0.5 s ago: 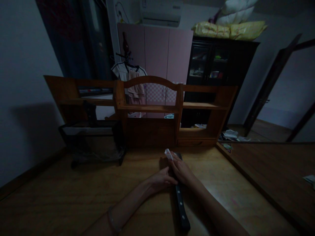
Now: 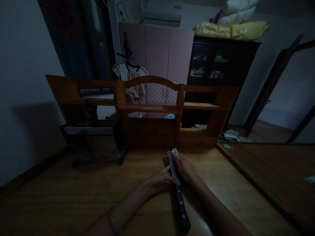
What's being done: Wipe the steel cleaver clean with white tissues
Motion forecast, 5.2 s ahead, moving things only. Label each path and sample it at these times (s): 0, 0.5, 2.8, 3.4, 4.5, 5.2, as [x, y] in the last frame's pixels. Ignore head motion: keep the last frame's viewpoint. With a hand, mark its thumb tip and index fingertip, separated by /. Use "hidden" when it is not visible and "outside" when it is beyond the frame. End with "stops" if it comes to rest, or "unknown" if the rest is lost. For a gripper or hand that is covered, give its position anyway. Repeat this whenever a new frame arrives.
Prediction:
white tissue: [175, 153] [175, 154] [167, 156] [167, 156] [167, 158] [181, 157]
right hand: [175, 159]/[172, 151] [176, 158]/[172, 152] [169, 164]/[164, 154] [169, 165]/[164, 155] [169, 164]/[164, 156] [181, 162]/[178, 157]

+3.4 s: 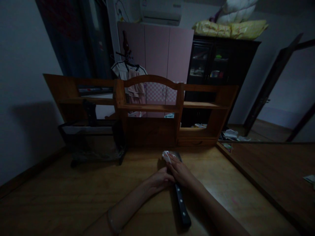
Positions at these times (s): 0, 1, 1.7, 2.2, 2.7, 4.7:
white tissue: [166, 156] [167, 157] [181, 156] [182, 156] [179, 155] [166, 161]
right hand: [169, 164]/[163, 155] [169, 164]/[164, 156] [181, 161]/[177, 156] [181, 162]/[179, 156] [181, 162]/[177, 155] [168, 166]/[162, 159]

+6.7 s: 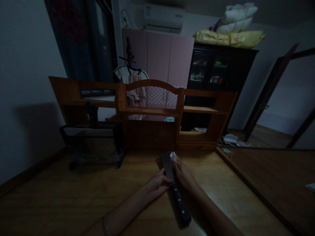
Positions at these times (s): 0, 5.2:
white tissue: [173, 157] [169, 169]
right hand: [174, 162]/[171, 154] [172, 173]/[169, 171]

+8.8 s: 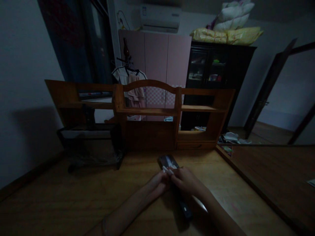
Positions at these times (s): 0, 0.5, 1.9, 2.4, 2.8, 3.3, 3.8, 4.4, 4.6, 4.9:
white tissue: [168, 170] [172, 169] [173, 167] [174, 167] [174, 166] [174, 166] [174, 166] [178, 164] [170, 163] [170, 167]
right hand: [171, 174]/[170, 179] [173, 171]/[173, 176] [173, 175]/[166, 170] [173, 175]/[166, 167] [173, 175]/[166, 169] [173, 175]/[166, 166] [173, 175]/[167, 166] [179, 172]/[172, 168] [173, 172]/[166, 165] [172, 170]/[166, 168]

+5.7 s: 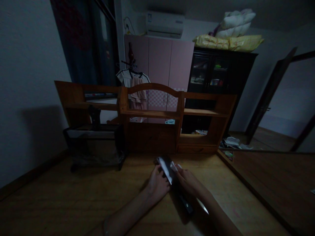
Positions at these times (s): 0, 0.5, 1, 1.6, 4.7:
white tissue: [175, 167] [173, 180] [184, 178] [188, 179] hidden
right hand: [176, 170]/[171, 165] [181, 179]/[181, 187] [190, 175]/[193, 182] [189, 171]/[194, 180] unknown

